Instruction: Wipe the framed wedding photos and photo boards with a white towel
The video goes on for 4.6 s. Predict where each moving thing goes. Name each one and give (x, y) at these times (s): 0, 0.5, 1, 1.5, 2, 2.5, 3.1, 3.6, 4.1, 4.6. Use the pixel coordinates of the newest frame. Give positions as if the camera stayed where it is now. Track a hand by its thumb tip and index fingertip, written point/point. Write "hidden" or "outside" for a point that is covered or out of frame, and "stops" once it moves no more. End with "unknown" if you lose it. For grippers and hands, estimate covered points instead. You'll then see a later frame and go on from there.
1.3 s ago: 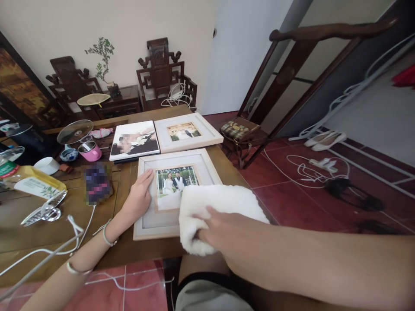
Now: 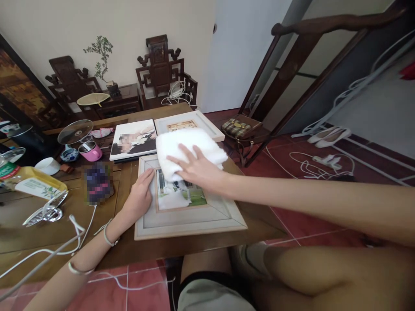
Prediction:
white towel: (188, 153) (190, 210) (179, 165) (182, 214) (183, 163) (185, 207) (176, 151) (161, 176) (176, 207) (162, 185)
left hand: (146, 188)/(157, 171) (141, 189)/(152, 172) (141, 188)/(151, 172) (142, 188)/(152, 173) (146, 188)/(156, 172) (142, 189)/(153, 173) (146, 182)/(147, 166) (132, 177)/(133, 160) (146, 176)/(152, 169) (152, 185)/(154, 172)
right hand: (190, 176)/(175, 177) (203, 246)/(175, 240) (188, 186)/(166, 185) (199, 240)/(164, 240) (191, 184)/(169, 186) (200, 225)/(180, 239) (180, 168)/(159, 166) (157, 200)/(144, 202) (172, 239)/(159, 239) unknown

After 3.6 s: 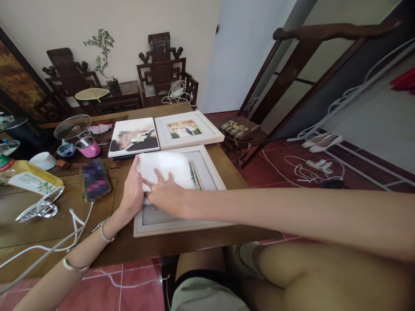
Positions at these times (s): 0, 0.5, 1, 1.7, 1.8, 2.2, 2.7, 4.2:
white towel: (166, 173) (181, 205) (167, 181) (150, 153) (162, 151) (206, 150) (213, 207) (180, 179)
left hand: (137, 172)/(137, 156) (151, 172)/(156, 165) (156, 181)/(158, 168) (144, 182)/(149, 173) (144, 182)/(148, 172) (147, 180)/(153, 170) (139, 184)/(150, 171) (134, 185)/(145, 171)
right hand: (162, 196)/(148, 198) (178, 237)/(164, 237) unknown

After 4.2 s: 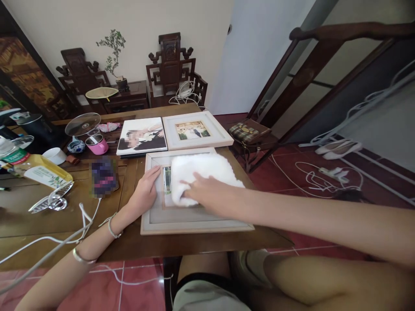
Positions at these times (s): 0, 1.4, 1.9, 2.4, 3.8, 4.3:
white towel: (202, 178) (172, 236) (246, 224) (237, 132) hidden (221, 154)
left hand: (153, 182)/(164, 169) (153, 183)/(160, 170) (155, 181)/(165, 169) (162, 180)/(172, 166) stops
right hand: (207, 198)/(190, 202) (148, 270)/(148, 254) (248, 260)/(249, 273) (240, 149)/(223, 150) unknown

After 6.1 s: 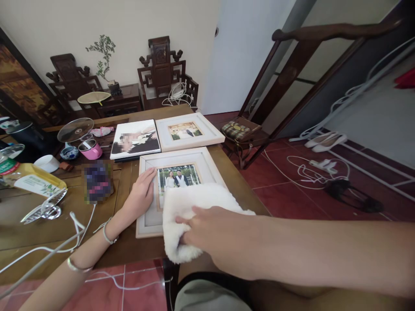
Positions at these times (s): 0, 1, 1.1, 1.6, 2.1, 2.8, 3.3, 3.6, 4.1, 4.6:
white towel: (198, 220) (198, 216) (196, 198) (198, 160) (198, 160) (197, 159) (209, 211) (195, 164) (201, 173) (211, 199)
right hand: (215, 248)/(196, 249) (217, 250)/(198, 249) (205, 219)/(181, 217) (202, 175)/(186, 176) unknown

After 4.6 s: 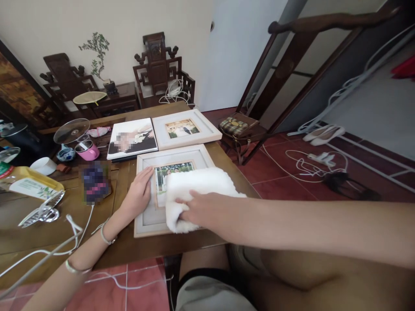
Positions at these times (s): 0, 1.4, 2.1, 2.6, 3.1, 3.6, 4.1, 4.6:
white towel: (200, 198) (190, 164) (196, 205) (187, 156) (192, 205) (187, 150) (199, 185) (187, 154)
right hand: (208, 218)/(187, 219) (197, 182)/(176, 182) (212, 226)/(190, 232) (195, 172)/(174, 173) (205, 224)/(186, 230) (198, 166)/(173, 166) (205, 205)/(185, 210) (194, 172)/(172, 171)

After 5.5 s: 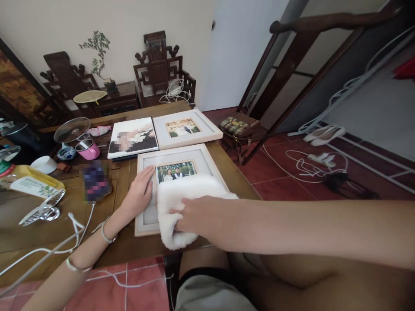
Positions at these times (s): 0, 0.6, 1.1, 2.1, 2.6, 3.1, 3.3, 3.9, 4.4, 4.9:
white towel: (191, 209) (189, 157) (191, 169) (197, 207) (203, 150) (199, 206) (198, 176) (213, 174) (206, 149) (224, 206)
right hand: (205, 231)/(188, 236) (193, 175)/(176, 176) unknown

